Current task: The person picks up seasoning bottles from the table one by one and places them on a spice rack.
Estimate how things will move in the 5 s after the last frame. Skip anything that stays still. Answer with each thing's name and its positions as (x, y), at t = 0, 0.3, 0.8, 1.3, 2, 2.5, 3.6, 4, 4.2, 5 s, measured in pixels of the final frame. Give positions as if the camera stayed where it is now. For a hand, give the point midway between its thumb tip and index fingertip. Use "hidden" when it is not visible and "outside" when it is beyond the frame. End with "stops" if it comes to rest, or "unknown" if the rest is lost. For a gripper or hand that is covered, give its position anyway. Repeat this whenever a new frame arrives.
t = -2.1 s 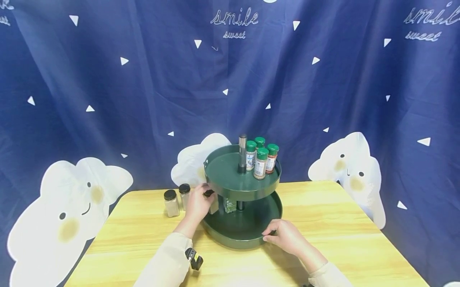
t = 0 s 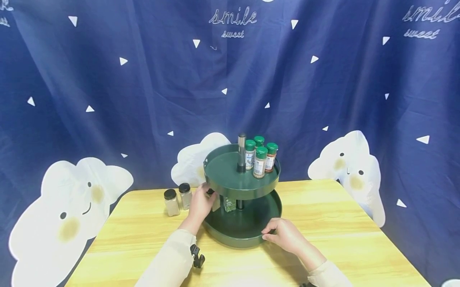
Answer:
left hand: (212, 191) (213, 192) (213, 191) (214, 191) (211, 193) (206, 194) (197, 188) (196, 186) stops

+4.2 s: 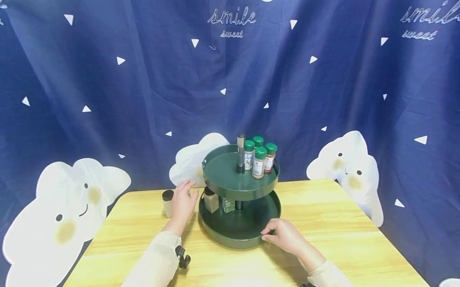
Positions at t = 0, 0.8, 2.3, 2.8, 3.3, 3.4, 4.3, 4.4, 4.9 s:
black-capped jar of off-white seasoning: hidden hidden (187, 194) (187, 197) (188, 204) (189, 205) (189, 210) stops
left hand: (194, 186) (193, 187) (187, 189) (188, 191) (188, 193) (188, 194) (188, 198) stops

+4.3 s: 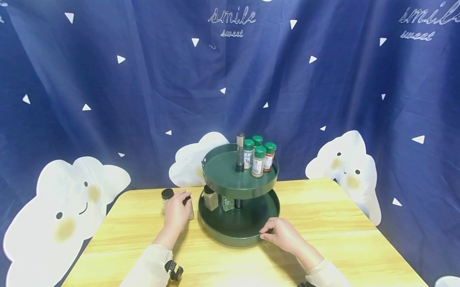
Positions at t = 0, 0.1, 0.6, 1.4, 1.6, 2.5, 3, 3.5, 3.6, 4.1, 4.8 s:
black-capped jar of off-white seasoning: (189, 208) (189, 209) (189, 211) (188, 211) (188, 209) (196, 203) (204, 204) (208, 205) (210, 206) (216, 210) (223, 212)
left hand: (188, 197) (188, 197) (188, 198) (187, 198) (187, 196) (194, 188) (203, 189) (208, 192) (209, 193) (215, 197) (223, 201)

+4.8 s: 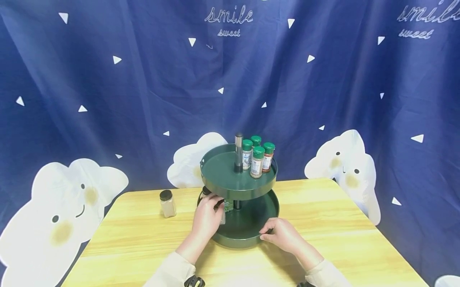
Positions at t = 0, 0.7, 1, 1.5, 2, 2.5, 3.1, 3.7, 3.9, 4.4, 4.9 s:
black-capped jar of off-white seasoning: (221, 213) (229, 216) (232, 217) stops
left hand: (222, 202) (230, 205) (233, 206) (235, 206) (237, 206) (237, 205) (237, 205) (237, 205) (237, 205) (233, 206) (229, 207)

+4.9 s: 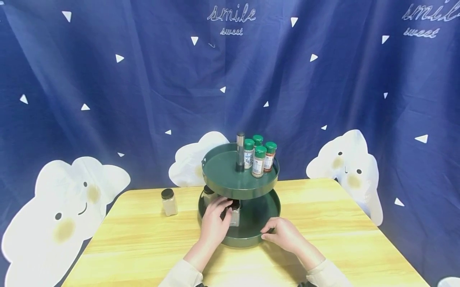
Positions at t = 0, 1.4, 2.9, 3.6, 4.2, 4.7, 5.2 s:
left hand: (230, 207) (200, 195) (179, 191) (177, 191) (174, 191) stops

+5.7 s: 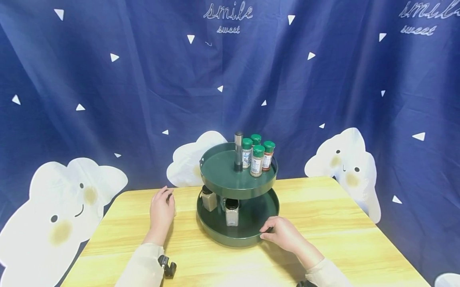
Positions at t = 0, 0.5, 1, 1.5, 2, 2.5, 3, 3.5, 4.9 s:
black-capped jar of beige seasoning: (170, 203) (171, 205) (172, 208) (173, 210) (173, 210) (174, 211) (177, 209) (179, 208) (194, 211)
left hand: (169, 193) (170, 195) (171, 196) (171, 197) (172, 198) (173, 198) (176, 195) (179, 194) (195, 197)

